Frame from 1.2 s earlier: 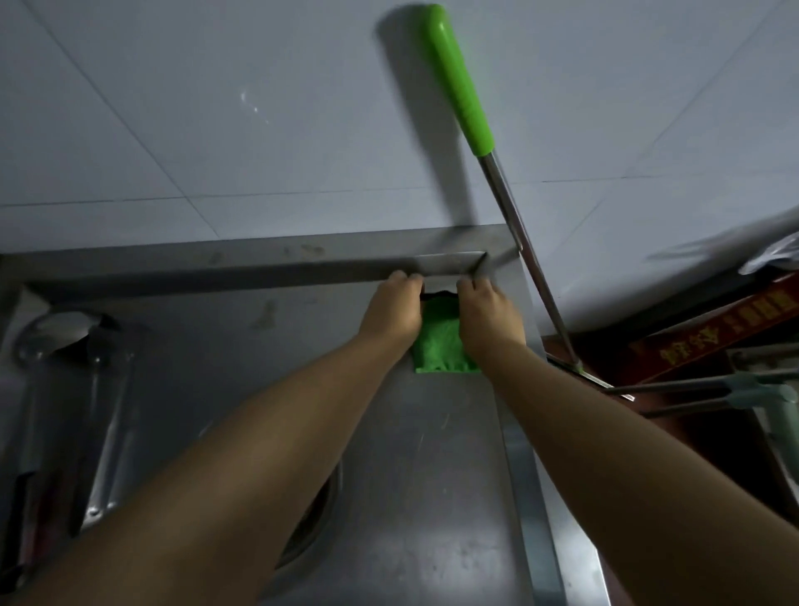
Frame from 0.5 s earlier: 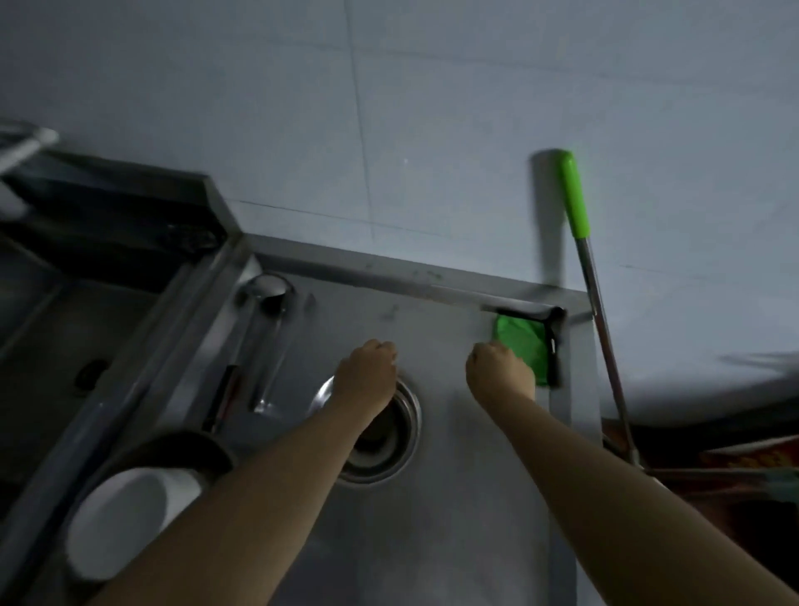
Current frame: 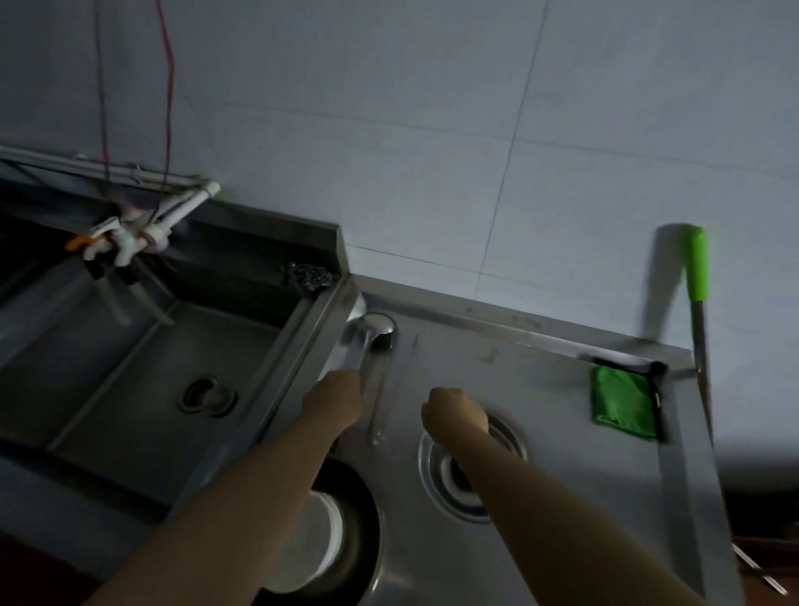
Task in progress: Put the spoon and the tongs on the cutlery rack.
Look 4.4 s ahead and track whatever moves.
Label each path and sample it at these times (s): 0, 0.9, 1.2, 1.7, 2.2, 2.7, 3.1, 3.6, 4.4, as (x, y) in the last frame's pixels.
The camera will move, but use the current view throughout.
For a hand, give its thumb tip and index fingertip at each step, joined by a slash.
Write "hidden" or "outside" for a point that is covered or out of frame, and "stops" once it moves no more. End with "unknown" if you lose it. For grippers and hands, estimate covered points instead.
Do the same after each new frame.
long-handled metal spoon: (362, 359) (359, 350) (363, 345) (283, 363) outside hidden hidden hidden hidden
metal tongs: (392, 391) (395, 377) (402, 367) (356, 354) outside hidden hidden hidden hidden
left hand: (362, 391)/(355, 396) (352, 379)/(348, 381) (350, 372)/(347, 374) (271, 403)/(261, 398) outside unknown
right hand: (434, 404)/(434, 410) (388, 384)/(394, 382) (396, 372)/(404, 372) (342, 365)/(369, 354) outside unknown

